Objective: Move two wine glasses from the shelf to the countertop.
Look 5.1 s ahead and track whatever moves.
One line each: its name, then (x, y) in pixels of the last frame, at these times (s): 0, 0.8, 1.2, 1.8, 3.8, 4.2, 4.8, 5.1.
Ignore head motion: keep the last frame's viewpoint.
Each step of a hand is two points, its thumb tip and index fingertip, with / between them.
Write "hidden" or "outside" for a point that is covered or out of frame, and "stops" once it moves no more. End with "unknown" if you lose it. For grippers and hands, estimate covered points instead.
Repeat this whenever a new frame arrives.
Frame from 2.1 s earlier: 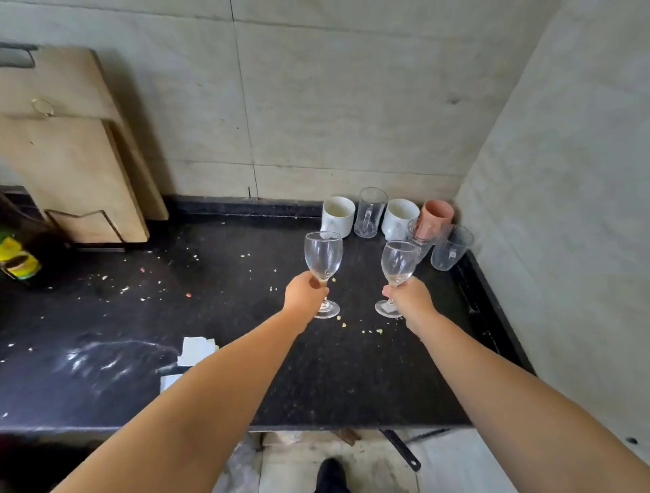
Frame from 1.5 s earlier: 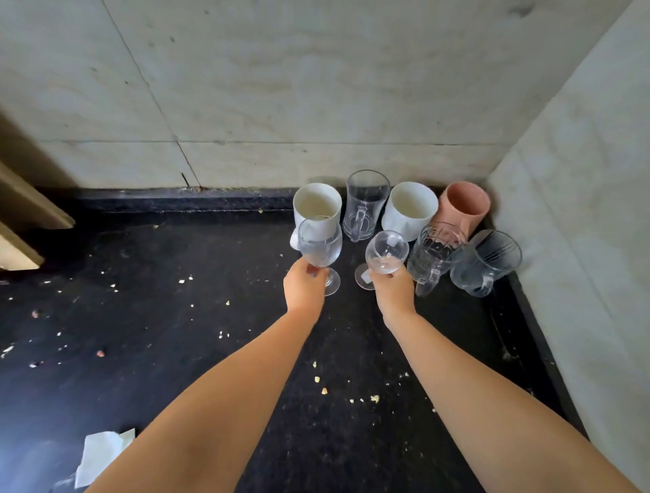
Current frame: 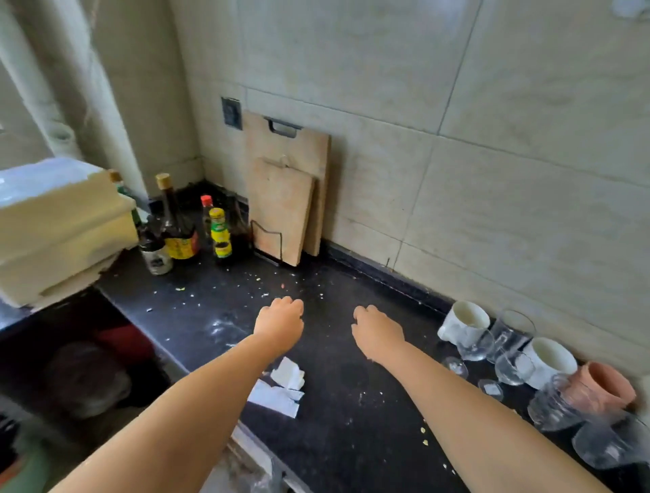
left hand: (297, 314)/(298, 309) outside unknown
right hand: (356, 319)/(358, 315) outside unknown

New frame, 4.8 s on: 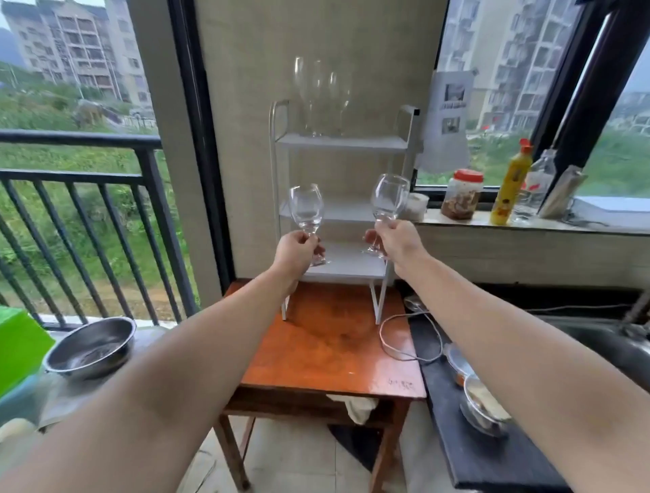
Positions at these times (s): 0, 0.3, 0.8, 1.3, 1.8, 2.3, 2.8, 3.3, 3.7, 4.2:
clear wine glass: (308, 219) (355, 341) outside hidden hidden hidden hidden hidden hidden hidden
clear wine glass: (387, 207) (435, 352) outside hidden hidden hidden hidden hidden hidden hidden
left hand: (312, 239)/(321, 245) (356, 362)/(358, 371) outside unknown
right hand: (377, 223)/(366, 232) (420, 369)/(417, 375) outside unknown

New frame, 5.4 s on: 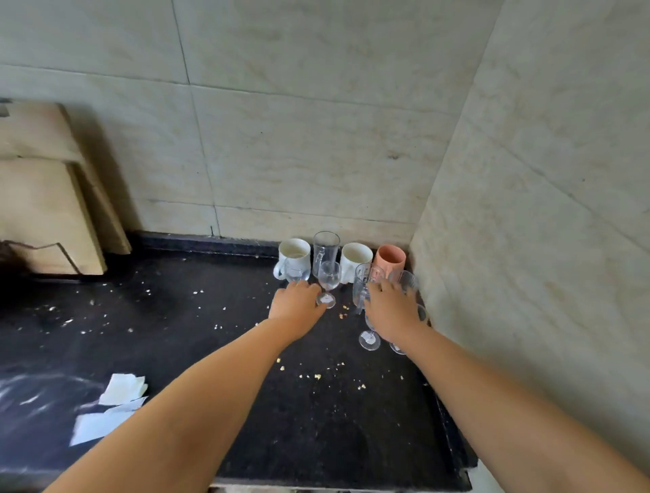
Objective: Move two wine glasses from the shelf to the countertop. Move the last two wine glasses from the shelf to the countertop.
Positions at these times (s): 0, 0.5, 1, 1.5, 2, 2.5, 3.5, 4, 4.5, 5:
left hand: (325, 298)/(315, 294) (88, 480)/(76, 472) unknown
right hand: (369, 298)/(371, 279) (157, 423)/(159, 398) unknown

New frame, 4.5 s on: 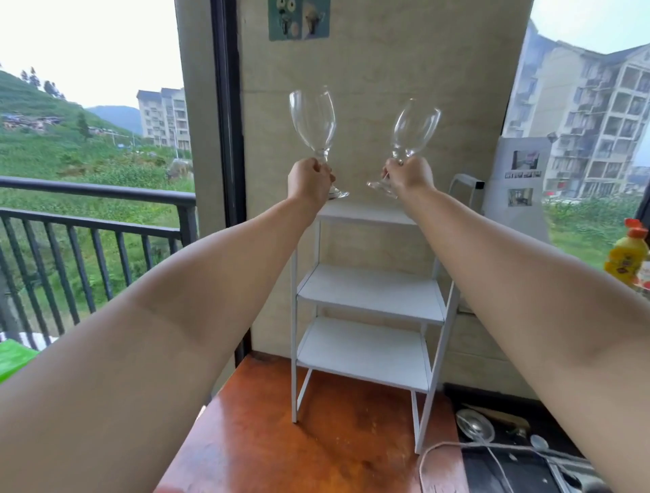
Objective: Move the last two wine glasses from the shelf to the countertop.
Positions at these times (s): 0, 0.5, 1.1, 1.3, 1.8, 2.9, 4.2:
tall clear wine glass: (316, 135) (304, 280) outside outside hidden hidden hidden
clear wine glass: (410, 140) (383, 300) outside hidden hidden hidden hidden
left hand: (322, 168)/(332, 175) (293, 333)/(304, 342) outside unknown
right hand: (391, 163)/(381, 175) (357, 327)/(344, 340) outside unknown

